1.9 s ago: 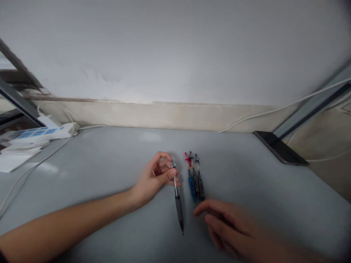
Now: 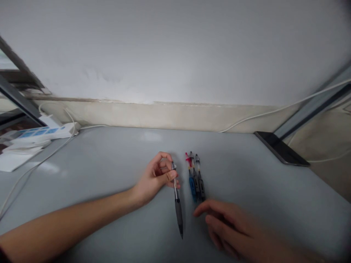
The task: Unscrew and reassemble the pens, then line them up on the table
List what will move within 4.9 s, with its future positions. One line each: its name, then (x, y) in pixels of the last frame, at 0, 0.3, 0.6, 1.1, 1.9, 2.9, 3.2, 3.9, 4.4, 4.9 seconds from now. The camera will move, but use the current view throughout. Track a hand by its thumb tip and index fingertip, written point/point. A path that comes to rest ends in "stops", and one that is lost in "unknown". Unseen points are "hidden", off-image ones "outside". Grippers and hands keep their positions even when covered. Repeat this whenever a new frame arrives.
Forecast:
black and clear click pen: (177, 200) (177, 199) (176, 197) (176, 198) (177, 200) (181, 185) (183, 186) (183, 178) stops
blue pen with red top: (191, 178) (191, 178) (191, 178) (191, 178) (191, 178) (191, 178) (194, 183) (224, 211) (188, 220) (191, 218)
left hand: (180, 172)/(171, 163) (180, 172)/(169, 168) (179, 170)/(169, 161) (179, 171)/(171, 161) (180, 173)/(171, 164) (177, 168)/(179, 159) (176, 174)/(182, 166) (177, 220)/(178, 198) (168, 190)/(161, 207) (173, 225)/(177, 233)
right hand: (201, 213)/(194, 217) (200, 213)/(193, 217) (200, 214)/(194, 219) (199, 214)/(193, 219) (198, 214)/(193, 219) (199, 203)/(190, 203) (207, 211)/(195, 209) (263, 189)/(258, 200) (205, 232)/(203, 247) (217, 223)/(210, 226)

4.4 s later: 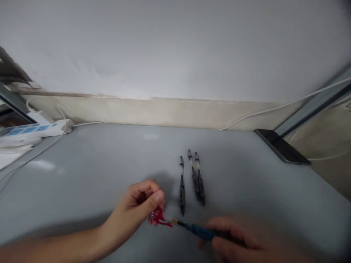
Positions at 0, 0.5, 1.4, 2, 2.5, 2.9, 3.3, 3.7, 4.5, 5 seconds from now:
blue pen with red top: (188, 226) (191, 222) (191, 212) (187, 218) (187, 217) (186, 219) (186, 220) (185, 219) (187, 218) (186, 225)
left hand: (166, 193)/(159, 209) (172, 228)/(175, 237) (170, 222)/(174, 206) (173, 201)/(172, 205) (173, 204)/(171, 202) (172, 202)/(168, 203) (172, 200)/(169, 202) (170, 196)/(167, 200) (147, 174)/(145, 181) (170, 211)/(167, 213)
right hand: (206, 236)/(203, 252) (218, 224)/(211, 228) (216, 212)/(213, 219) (201, 239)/(205, 259) (202, 235)/(212, 243) (200, 246)/(206, 233) (201, 237)/(207, 247) (204, 257)/(206, 245) (217, 258)/(219, 243) (205, 259)/(209, 242)

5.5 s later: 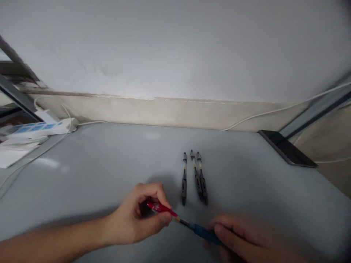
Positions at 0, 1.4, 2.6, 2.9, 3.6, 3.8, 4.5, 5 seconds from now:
blue pen with red top: (186, 224) (189, 219) (169, 204) (169, 202) (169, 202) (169, 202) (169, 203) (175, 178)
left hand: (173, 214)/(167, 216) (173, 212)/(170, 210) (170, 180)/(166, 164) (171, 180)/(165, 164) (170, 179)/(166, 163) (170, 180)/(166, 163) (171, 178)/(166, 163) (181, 162)/(173, 147)
right hand: (204, 224)/(213, 250) (205, 228)/(229, 262) (204, 228)/(191, 230) (202, 228)/(190, 230) (201, 228)/(191, 230) (202, 229)/(190, 230) (203, 229)/(192, 230) (198, 231)/(190, 228)

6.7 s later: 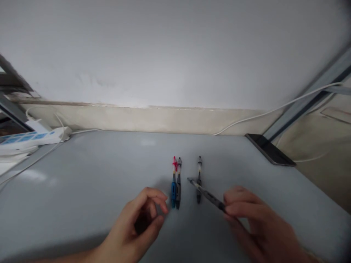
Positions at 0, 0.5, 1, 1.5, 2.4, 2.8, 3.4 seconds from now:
black and clear click pen: (210, 197) (195, 206) (185, 225) (185, 223) (183, 222) (181, 221) (199, 213)
left hand: (162, 210)/(165, 207) (164, 221)/(166, 200) (167, 219)/(159, 223) (165, 218)/(157, 223) (161, 218)/(156, 221) (161, 214)/(156, 218) (152, 208)/(149, 212)
right hand: (226, 212)/(223, 217) (224, 188)/(230, 203) (200, 221)/(207, 254) (205, 243)/(198, 238) (200, 215)/(214, 245) (201, 214)/(213, 243) (234, 218)/(241, 215)

